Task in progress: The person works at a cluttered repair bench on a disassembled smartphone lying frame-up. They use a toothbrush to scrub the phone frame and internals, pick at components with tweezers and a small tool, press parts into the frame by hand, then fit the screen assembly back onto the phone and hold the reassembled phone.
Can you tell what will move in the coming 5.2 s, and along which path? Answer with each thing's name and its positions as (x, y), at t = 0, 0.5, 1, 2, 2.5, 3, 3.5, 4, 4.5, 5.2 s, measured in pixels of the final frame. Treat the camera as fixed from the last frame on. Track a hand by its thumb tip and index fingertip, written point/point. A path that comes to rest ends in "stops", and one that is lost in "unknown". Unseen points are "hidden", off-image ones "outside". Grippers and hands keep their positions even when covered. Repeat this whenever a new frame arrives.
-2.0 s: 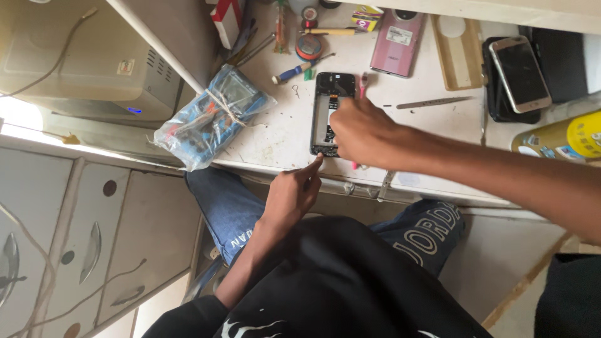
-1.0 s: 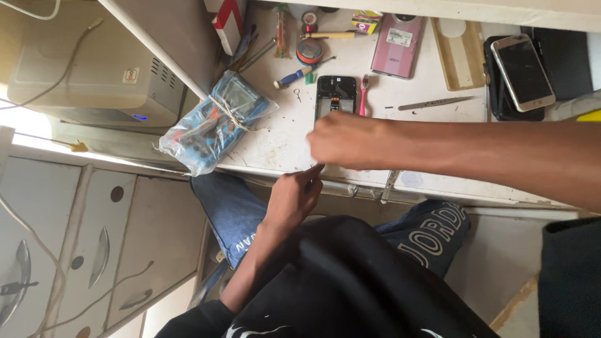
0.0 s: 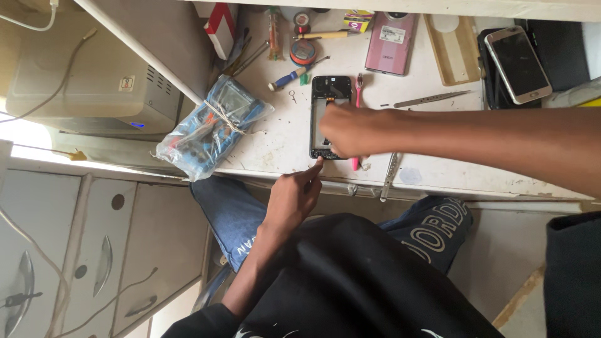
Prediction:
right hand: (344, 146)/(349, 144) (338, 150)/(342, 141) (339, 150)/(335, 145) (341, 145)/(346, 149) (338, 150)/(335, 144) (341, 154)/(341, 154) (330, 142)/(331, 144) (325, 153)/(323, 150) (339, 150)/(343, 151) (338, 143)/(342, 147)

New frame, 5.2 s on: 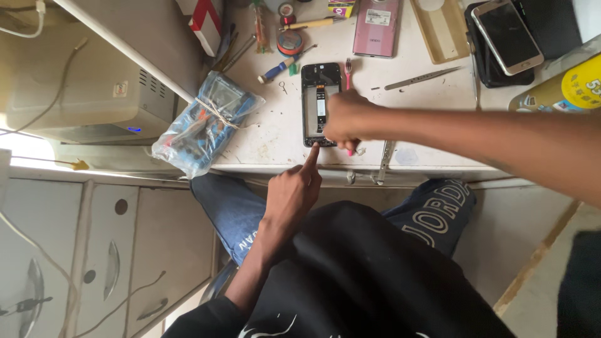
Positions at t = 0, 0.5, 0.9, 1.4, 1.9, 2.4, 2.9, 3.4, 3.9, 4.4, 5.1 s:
black disassembled smartphone: (321, 104) (319, 105) (317, 105) (316, 112) (316, 112) (320, 110) (321, 110) (316, 103) (318, 102) (317, 90) (318, 93)
yellow-green precision screwdriver: hidden (351, 183) (350, 187) (359, 180) (349, 167) (332, 151) hidden hidden hidden hidden hidden
left hand: (316, 172)/(316, 142) (308, 176)/(311, 143) (304, 169)/(308, 142) (309, 185)/(307, 174) (307, 159)/(316, 177) (313, 156)/(323, 172) (314, 155)/(324, 172) (305, 160)/(314, 174) (304, 156)/(295, 138) (297, 147)/(299, 143) (292, 153)/(292, 151)
right hand: (335, 134)/(339, 137) (357, 185)/(360, 194) (357, 192)/(355, 198) (362, 190)/(360, 180) (351, 169)/(353, 161) (338, 156)/(333, 148) (342, 158)/(329, 151) (305, 154)/(302, 152) (293, 143)/(299, 139) (301, 137)/(301, 134) (303, 142)/(306, 139)

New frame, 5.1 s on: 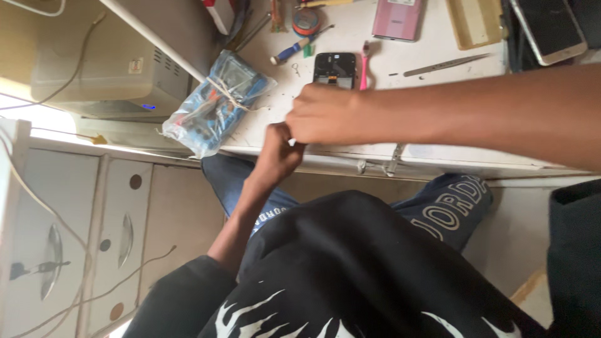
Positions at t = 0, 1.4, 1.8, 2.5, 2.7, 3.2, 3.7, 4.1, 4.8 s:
black disassembled smartphone: (334, 77) (332, 84) (332, 100) (332, 99) (332, 100) (335, 85) (338, 90) stops
yellow-green precision screwdriver: hidden hidden hidden hidden hidden hidden (375, 208) (375, 221) (422, 97)
left hand: (304, 139)/(304, 137) (307, 148)/(311, 141) (295, 155)/(308, 141) (305, 157)/(310, 133) (312, 160)/(314, 145) (314, 137)/(317, 133) (349, 153)/(349, 121) (351, 147)/(352, 122) (345, 150)/(350, 125)
right hand: (316, 128)/(318, 124) (310, 132)/(314, 123) (328, 155)/(330, 154) (327, 159)/(326, 156) (318, 159)/(312, 148) (326, 128)/(336, 121) (383, 208)/(380, 210) (373, 216)/(374, 209) (492, 56)/(490, 59)

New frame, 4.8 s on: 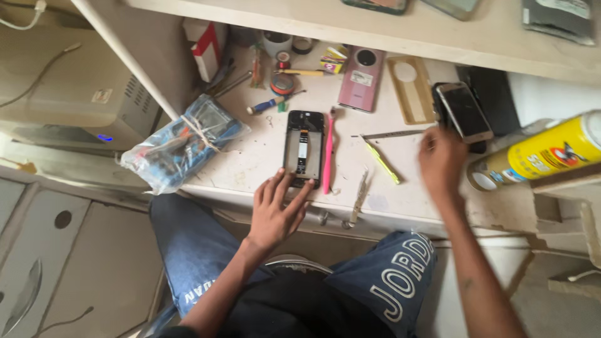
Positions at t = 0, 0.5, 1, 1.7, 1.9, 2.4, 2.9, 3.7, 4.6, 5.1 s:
left hand: (305, 203)/(312, 180) (314, 204)/(321, 183) (316, 202)/(322, 182) (319, 207)/(324, 184) (317, 206)/(315, 182) (313, 204)/(307, 182) (315, 201)/(308, 180) stops
right hand: (426, 136)/(424, 138) (427, 119)/(425, 119) (412, 110)/(414, 105) (400, 124)/(401, 120) (354, 169)/(355, 165) (328, 187)/(330, 183) (327, 183)/(330, 178) (325, 182)/(327, 177) (333, 187)/(322, 179) (335, 184)/(329, 177)

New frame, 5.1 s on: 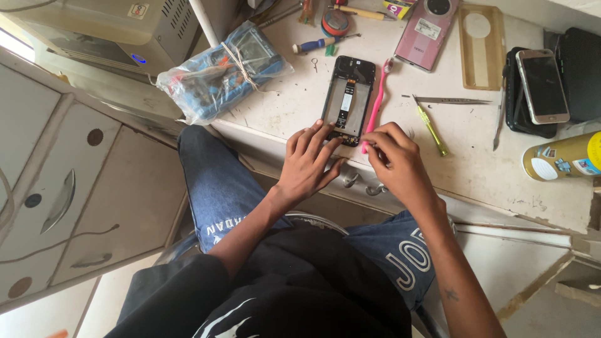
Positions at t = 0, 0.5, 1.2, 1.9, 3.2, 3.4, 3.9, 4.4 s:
left hand: (340, 161)/(338, 137) (337, 162)/(335, 138) (333, 158)/(336, 132) (350, 190)/(356, 179) (348, 209)/(351, 203) (344, 205)/(351, 204) (344, 205)/(350, 205) (340, 195)/(344, 194)
right hand: (368, 148)/(364, 139) (355, 148)/(358, 144) (387, 146)/(395, 139) (363, 185)/(370, 161) (361, 203)/(364, 195) (356, 209)/(361, 201) (353, 215)/(360, 204) (363, 195)/(370, 189)

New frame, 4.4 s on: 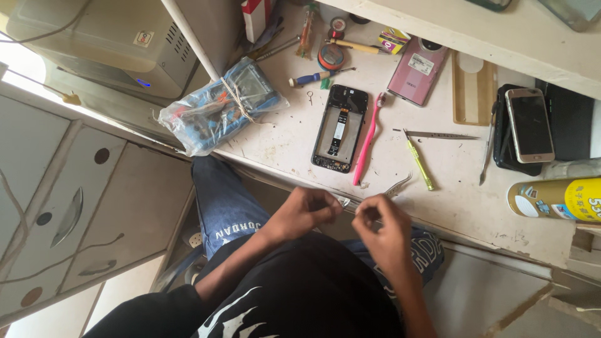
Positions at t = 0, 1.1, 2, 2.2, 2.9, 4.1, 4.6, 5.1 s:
black disassembled smartphone: (340, 129) (337, 125) (337, 127) (337, 127) (337, 127) (341, 123) (351, 125) (354, 152)
left hand: (334, 213)/(339, 211) (345, 167)/(351, 153) (439, 115)/(454, 104) (440, 105)/(460, 100) (327, 173)/(325, 136) (325, 174)/(330, 147) (325, 158)/(329, 140) (347, 101)/(343, 117)
right hand: (356, 214)/(363, 209) (446, 145)/(452, 143) (448, 168)/(449, 162) (455, 191)/(456, 185) (354, 207)/(356, 198) (337, 125)/(353, 121) (350, 114)/(364, 106) (367, 147)/(347, 131)

